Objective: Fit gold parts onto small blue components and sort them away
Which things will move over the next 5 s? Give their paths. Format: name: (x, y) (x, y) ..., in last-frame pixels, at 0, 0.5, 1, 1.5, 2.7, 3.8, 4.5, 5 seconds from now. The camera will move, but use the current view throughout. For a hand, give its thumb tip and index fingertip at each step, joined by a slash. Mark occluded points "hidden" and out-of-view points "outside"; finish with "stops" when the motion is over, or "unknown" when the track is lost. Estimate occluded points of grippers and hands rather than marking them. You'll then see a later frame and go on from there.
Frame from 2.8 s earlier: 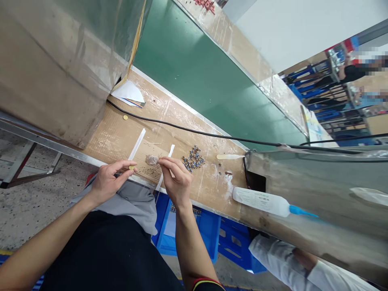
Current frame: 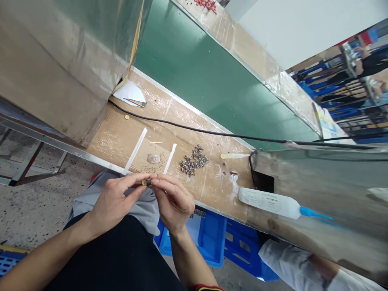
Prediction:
small gold disc: (144, 183) (143, 183) (147, 187) hidden (156, 191) hidden (199, 213) (196, 211)
small blue component: (149, 183) (147, 184) (149, 188) hidden (158, 198) hidden (199, 213) (196, 211)
left hand: (145, 186)/(154, 175) (143, 185)/(153, 176) (143, 188)/(155, 182) (142, 188)/(153, 185) (151, 192)/(158, 195) (175, 199)/(170, 197) (155, 212)/(152, 201) (159, 214)/(155, 203)
right hand: (154, 184)/(151, 183) (153, 189)/(149, 186) (150, 199)/(147, 198) (149, 199)/(145, 199) (161, 192)/(161, 191) (170, 200)/(170, 193) (203, 209)/(203, 210) (200, 207)/(201, 209)

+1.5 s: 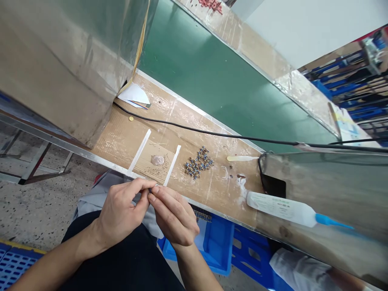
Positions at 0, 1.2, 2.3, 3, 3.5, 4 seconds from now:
small gold disc: hidden (160, 193) hidden (204, 217) (201, 215) hidden
small blue component: hidden (162, 200) hidden (204, 217) (201, 215) hidden
left hand: (146, 189)/(157, 187) (154, 193)/(162, 197) (179, 202)/(174, 199) (158, 214)/(156, 202) (162, 217)/(158, 205) (160, 212)/(159, 207)
right hand: (153, 201)/(149, 201) (165, 193)/(165, 193) (174, 203)/(175, 195) (209, 213)/(209, 215) (205, 211)/(206, 213) (229, 221)/(220, 221)

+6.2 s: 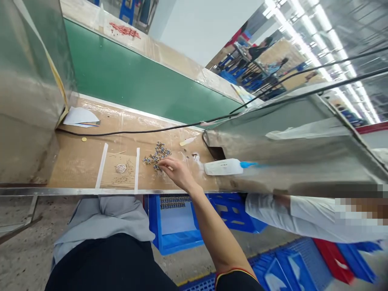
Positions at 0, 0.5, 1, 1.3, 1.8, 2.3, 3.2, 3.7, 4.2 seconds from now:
small gold disc: hidden hidden (75, 230) (106, 190) (107, 183) (108, 185) (103, 181) stops
small blue component: hidden hidden (157, 172) (154, 173) (151, 170) (129, 168) (122, 169) (122, 170) (126, 169)
right hand: (158, 164)/(156, 167) (155, 170)/(154, 172) (159, 171)/(158, 175) (156, 173)/(154, 174) (153, 172)/(152, 171) (133, 168)/(130, 168) (129, 169)/(123, 169) (129, 170)/(123, 171) (131, 168)/(126, 168)

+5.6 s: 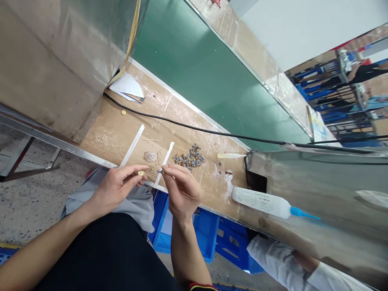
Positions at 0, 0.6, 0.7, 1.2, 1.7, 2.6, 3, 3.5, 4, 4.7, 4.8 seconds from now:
small gold disc: (141, 173) (143, 176) (139, 173) (137, 172) (137, 172) (140, 175) (141, 178) (141, 178) (142, 180) (144, 184) (144, 185)
small blue component: (160, 171) (152, 176) (159, 171) (157, 161) (156, 161) (155, 175) (145, 179) (145, 179) (145, 181) (146, 185) (145, 187)
left hand: (143, 176)/(149, 168) (145, 179)/(153, 170) (142, 176)/(149, 169) (139, 175)/(146, 168) (139, 175)/(146, 167) (142, 178)/(149, 170) (142, 181)/(152, 171) (142, 183)/(153, 172) (141, 183)/(152, 171) (140, 186)/(153, 181) (140, 186)/(152, 183)
right hand: (165, 172)/(164, 171) (160, 178)/(157, 177) (165, 175)/(163, 172) (163, 164)/(159, 161) (162, 164)/(156, 161) (160, 178)/(159, 176) (151, 182)/(147, 179) (152, 182)/(147, 181) (152, 188)/(148, 183) (146, 197)/(144, 197) (146, 199)/(143, 199)

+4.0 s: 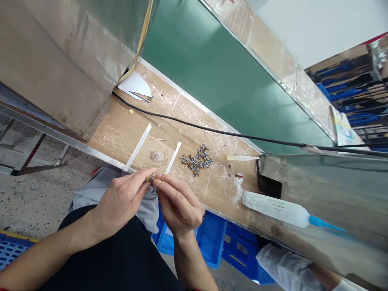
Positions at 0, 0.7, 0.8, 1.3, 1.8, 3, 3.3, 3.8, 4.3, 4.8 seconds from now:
small gold disc: (149, 179) (151, 183) (150, 183) (152, 181) (157, 186) (168, 182) (190, 203) (206, 218) (197, 212) hidden
small blue component: (152, 180) (152, 184) (151, 186) (152, 186) (159, 193) (166, 187) (179, 203) (206, 218) (197, 212) hidden
left hand: (147, 182)/(159, 170) (147, 185)/(160, 180) (147, 185)/(159, 182) (147, 184)/(159, 175) (154, 187)/(159, 189) (166, 186)/(158, 182) (183, 203)/(175, 197) (167, 207)/(161, 196) (165, 206)/(158, 195) (165, 205)/(160, 198)
right hand: (158, 187)/(155, 182) (152, 196)/(151, 196) (152, 198)/(150, 197) (152, 198)/(151, 197) (170, 195)/(172, 188) (176, 186)/(172, 183) (184, 207)/(182, 202) (210, 214)/(208, 215) (200, 209)/(200, 210) (211, 214)/(207, 217)

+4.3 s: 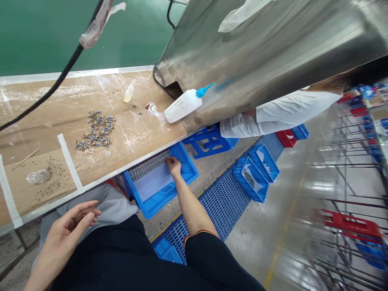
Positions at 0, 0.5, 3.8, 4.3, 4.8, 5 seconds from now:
small blue component: hidden hidden (103, 155) (81, 165) (72, 172) (73, 172)
right hand: (165, 157)/(167, 157) (170, 154)/(171, 158) (105, 157)/(105, 157) (80, 167)/(84, 161) (75, 171)/(75, 171) (75, 172)/(74, 171)

